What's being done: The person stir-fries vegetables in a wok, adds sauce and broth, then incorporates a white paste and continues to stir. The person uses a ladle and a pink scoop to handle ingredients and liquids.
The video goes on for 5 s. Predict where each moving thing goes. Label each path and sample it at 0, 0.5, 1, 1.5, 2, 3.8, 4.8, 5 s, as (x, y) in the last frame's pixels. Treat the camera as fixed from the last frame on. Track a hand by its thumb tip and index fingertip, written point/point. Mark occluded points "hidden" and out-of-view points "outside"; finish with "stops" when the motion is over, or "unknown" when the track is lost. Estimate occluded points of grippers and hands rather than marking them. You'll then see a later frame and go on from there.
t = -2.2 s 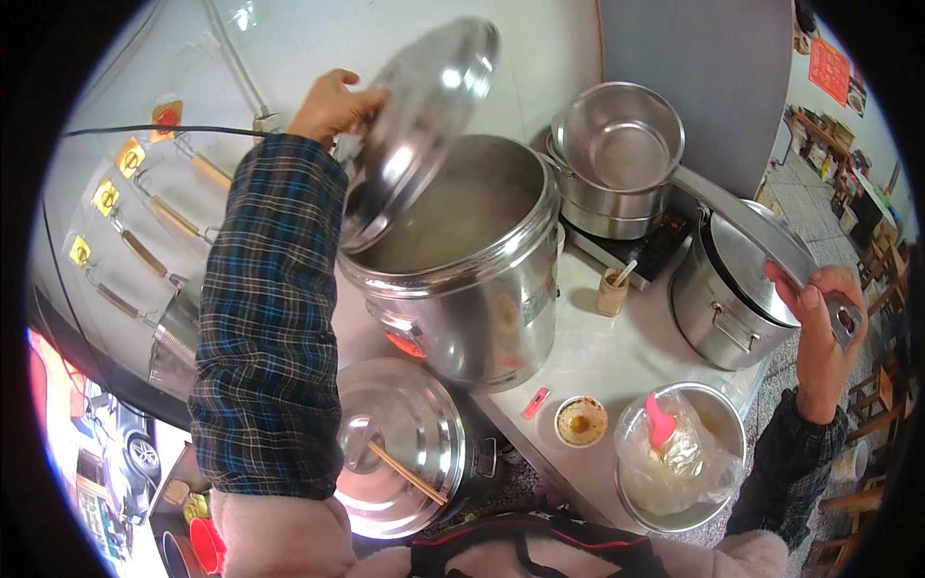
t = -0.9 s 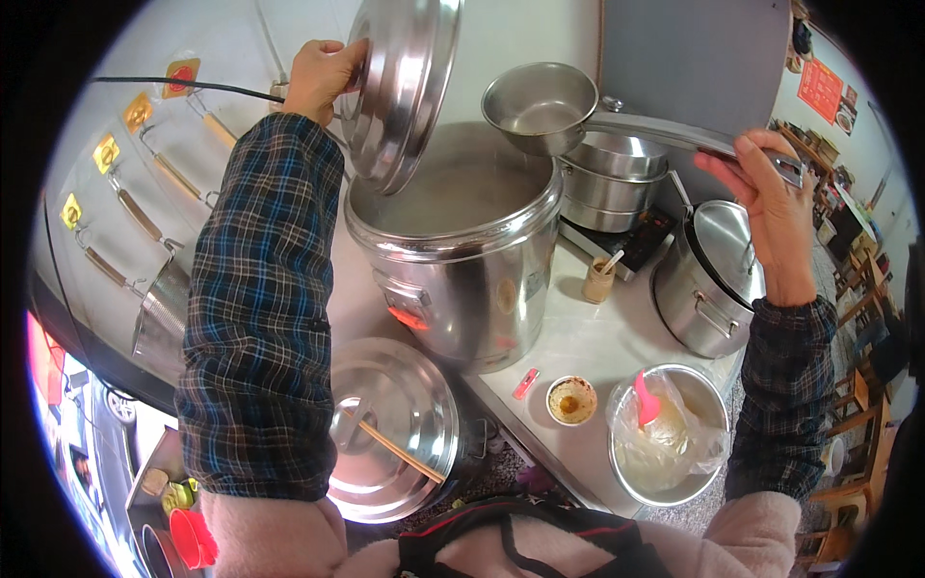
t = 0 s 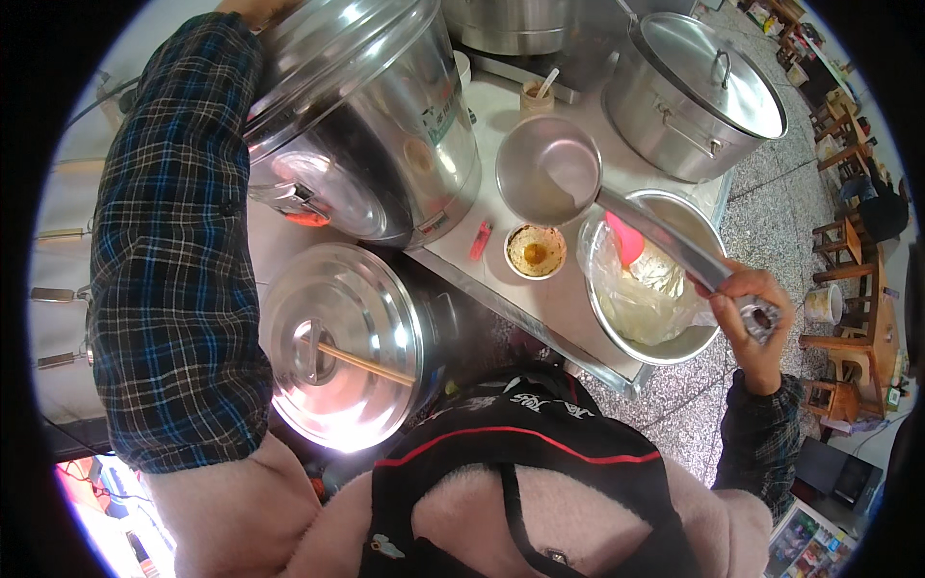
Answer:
domed steel urn lid: (332, 51) (297, 59) stops
long-handled steel ladle: (597, 198) (588, 225) (588, 228) (589, 218) (571, 79) hidden hidden hidden
small white sauce bowl: (535, 250) (535, 250) (535, 250) (532, 252) (519, 250) outside outside outside
left hand: (304, 4)/outside outside (456, 233)/(443, 188) (521, 273)/(518, 255) (515, 270)/(504, 237) outside outside outside
right hand: (715, 297)/(723, 294) (674, 337)/(681, 329) (675, 360)/(673, 349) (676, 362)/(670, 352) (648, 135)/(655, 129) (288, 373)/(275, 357) (353, 572)/outside (349, 577)/outside

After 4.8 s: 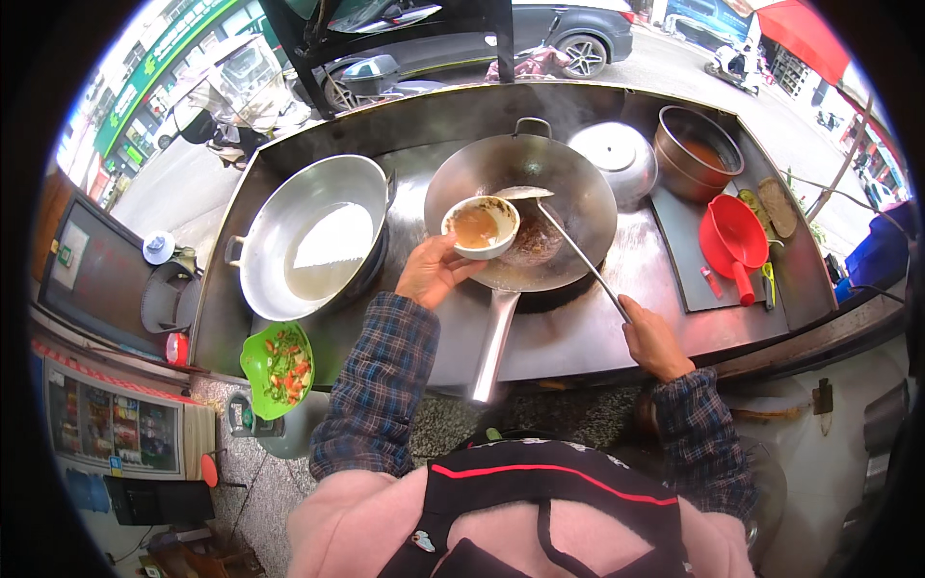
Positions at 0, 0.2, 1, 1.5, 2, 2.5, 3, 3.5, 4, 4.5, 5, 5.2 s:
small white sauce bowl: (480, 227) (495, 227) (500, 187) (515, 140) (521, 141) (428, 202) (392, 339) (377, 332) stops
long metal wok spatula: (567, 238) (578, 230) (599, 232) (612, 246) (585, 249) (557, 252) (575, 264) (590, 266) stops
left hand: (451, 234)/(462, 232) (468, 231)/(479, 231) (484, 176)/(483, 171) (500, 154)/(506, 110) (497, 157)/(499, 107) (399, 210)/(415, 205) (380, 344)/(386, 335) (402, 388)/(404, 401) (488, 390)/(488, 388) (490, 358)/(482, 367) (538, 444)/(527, 451) (583, 549)/(566, 543)
right hand: (627, 328)/(623, 296) (639, 338)/(638, 306) (643, 358)/(646, 323) (647, 365)/(652, 329) (633, 348)/(633, 316) (617, 330)/(618, 298) (641, 387)/(661, 359) (620, 468)/(638, 445) (591, 561)/(607, 547) outside outside outside

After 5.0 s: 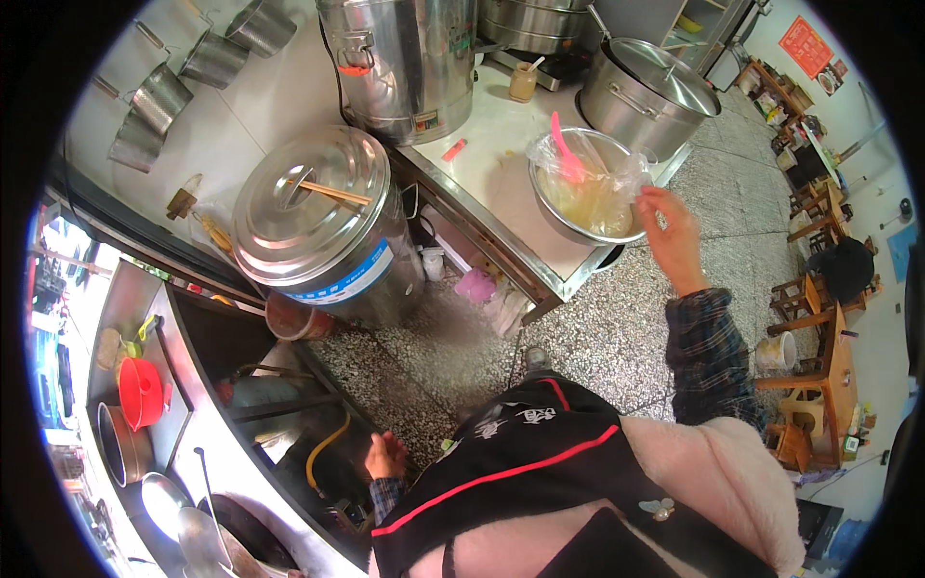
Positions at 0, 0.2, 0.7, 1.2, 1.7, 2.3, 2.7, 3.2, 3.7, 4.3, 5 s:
small white sauce bowl: outside outside outside outside outside (452, 488) (618, 360) (595, 301) (612, 238) (560, 192) (544, 197)
left hand: (370, 436)/(387, 435) (386, 352)/(407, 358) (593, 208)/(583, 199) (397, 383)/(380, 383) outside (453, 496)/(437, 486) (594, 382)/(587, 382) (572, 326)/(571, 316) (600, 251)/(594, 251) (552, 201)/(545, 199) (572, 179)/(573, 180)
right hand: (642, 204)/(642, 195) (662, 151)/(659, 144) (625, 245)/(615, 244) (662, 188)/(648, 186) (551, 328)/(537, 323) (649, 378)/(637, 372) (703, 388)/(698, 383) (662, 406)/(658, 404) (656, 365)/(656, 354) (684, 347)/(683, 341) (687, 332)/(686, 327)

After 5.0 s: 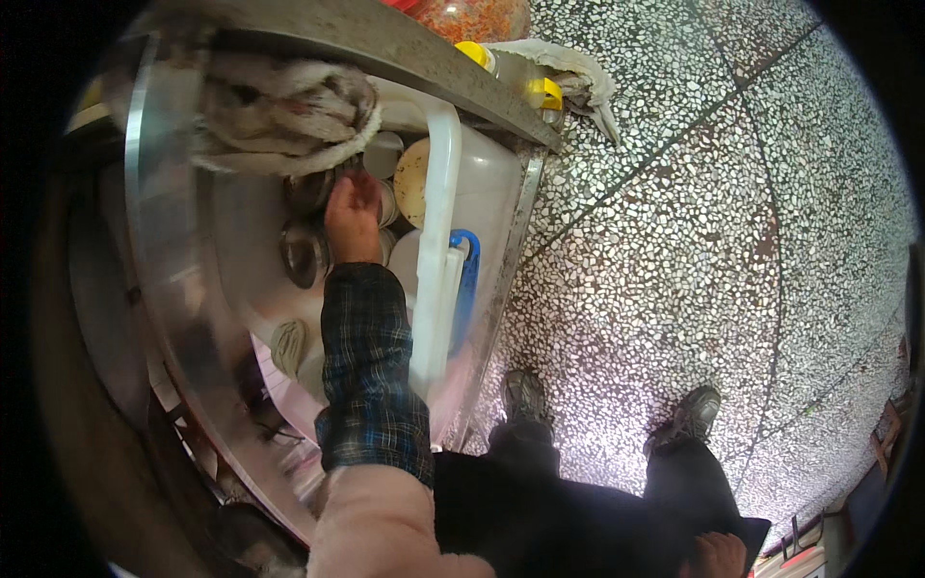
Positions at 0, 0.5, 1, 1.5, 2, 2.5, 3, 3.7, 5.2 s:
steel mixing basin: outside outside outside outside outside outside (262, 572) outside outside
clear plastic bag of white paste: outside outside outside outside outside (253, 574) (262, 553) outside outside
pink plastic scoop: (193, 571) (193, 571) (193, 571) (193, 571) (193, 571) (219, 571) (240, 577) outside outside
left hand: (346, 187)/(356, 175) (442, 141)/(439, 155) (604, 567)/(606, 537) outside outside outside outside outside outside
right hand: (690, 570)/(705, 546) (676, 543)/(687, 534) (684, 559)/(682, 535) unknown

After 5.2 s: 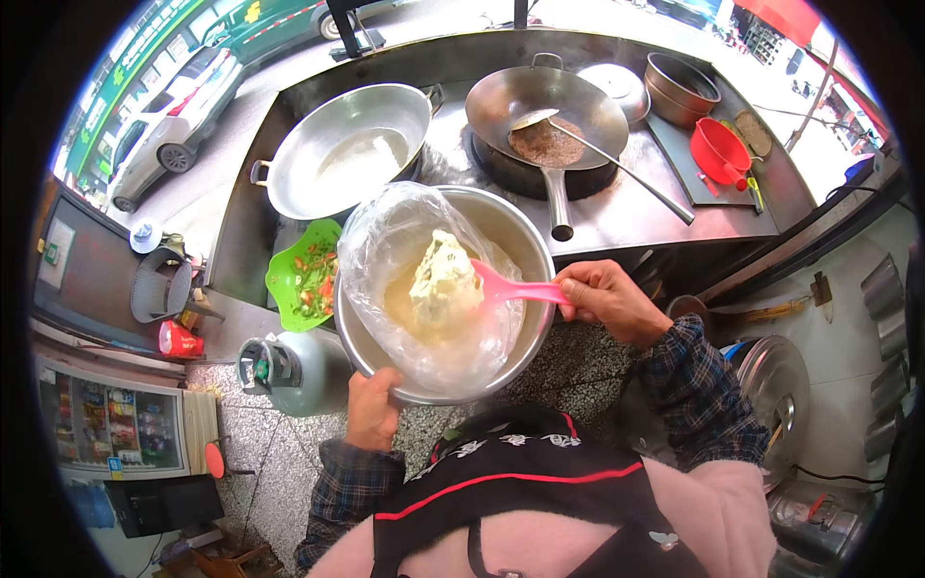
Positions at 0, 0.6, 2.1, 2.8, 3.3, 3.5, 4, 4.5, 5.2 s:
steel mixing basin: (445, 295) (439, 269) (444, 306) (448, 307) (448, 301) (450, 302) (454, 299) (447, 287) (456, 245)
clear plastic bag of white paste: (429, 289) (422, 275) (444, 298) (437, 305) (441, 299) (447, 301) (451, 302) (437, 291) (440, 252)
pink plastic scoop: (503, 289) (567, 154) (442, 291) (453, 334) (446, 273) (461, 284) (452, 317) (461, 268) (501, 188)
left hand: (396, 377)/(397, 347) (402, 349)/(400, 326) (410, 378)/(409, 348) (410, 380)/(413, 354) (408, 373)/(413, 349) (409, 373)/(413, 346) (414, 374)/(413, 342) (405, 360)/(406, 337) (410, 321)/(411, 301)
right hand: (560, 285)/(551, 301) (603, 160)/(599, 166) (498, 271)/(493, 272) (497, 315)/(497, 325) (512, 273)/(507, 274) (522, 279)/(518, 279) (492, 307)/(492, 313) (514, 263)/(512, 275) (561, 190)/(556, 200)

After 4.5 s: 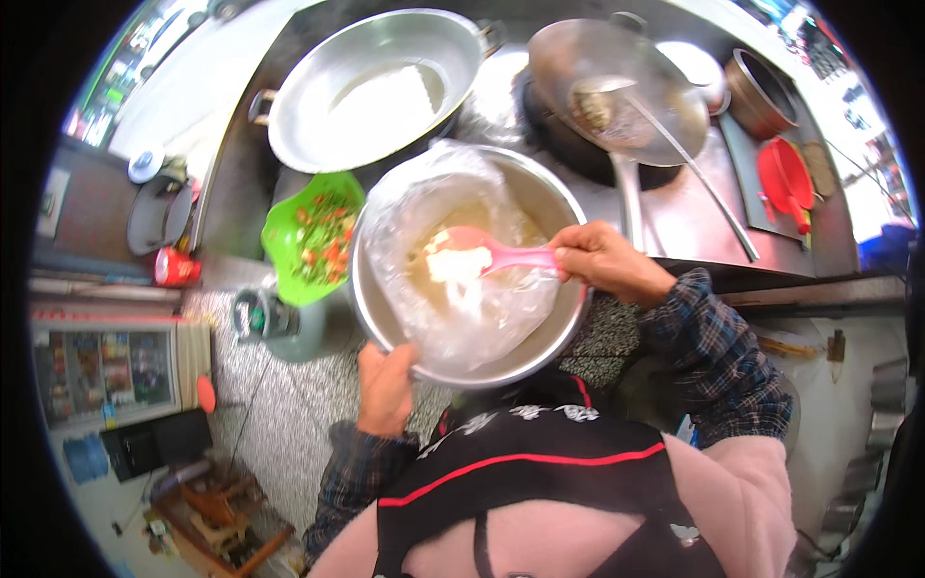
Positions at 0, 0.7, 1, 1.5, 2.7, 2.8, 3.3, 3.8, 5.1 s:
steel mixing basin: (471, 266) (492, 216) (491, 219) (485, 225) (505, 322) (527, 353) (579, 539) outside outside
clear plastic bag of white paste: (457, 256) (471, 207) (474, 207) (462, 218) (502, 301) (514, 333) (582, 528) outside outside
pink plastic scoop: (494, 256) (560, 174) (536, 169) (646, 121) (614, 350) (599, 406) outside outside outside
left hand: (415, 347)/(418, 318) (425, 304)/(428, 277) (430, 306)/(432, 280) (427, 321)/(423, 289) (412, 343)/(426, 319) (427, 356)/(447, 335) (541, 502)/(554, 499) (561, 555)/(570, 550) outside
right hand: (557, 259)/(551, 269) (632, 190)/(621, 198) (609, 178)/(597, 186) (691, 146)/(683, 148) (631, 417)/(624, 402) (607, 466)/(600, 450) outside outside outside

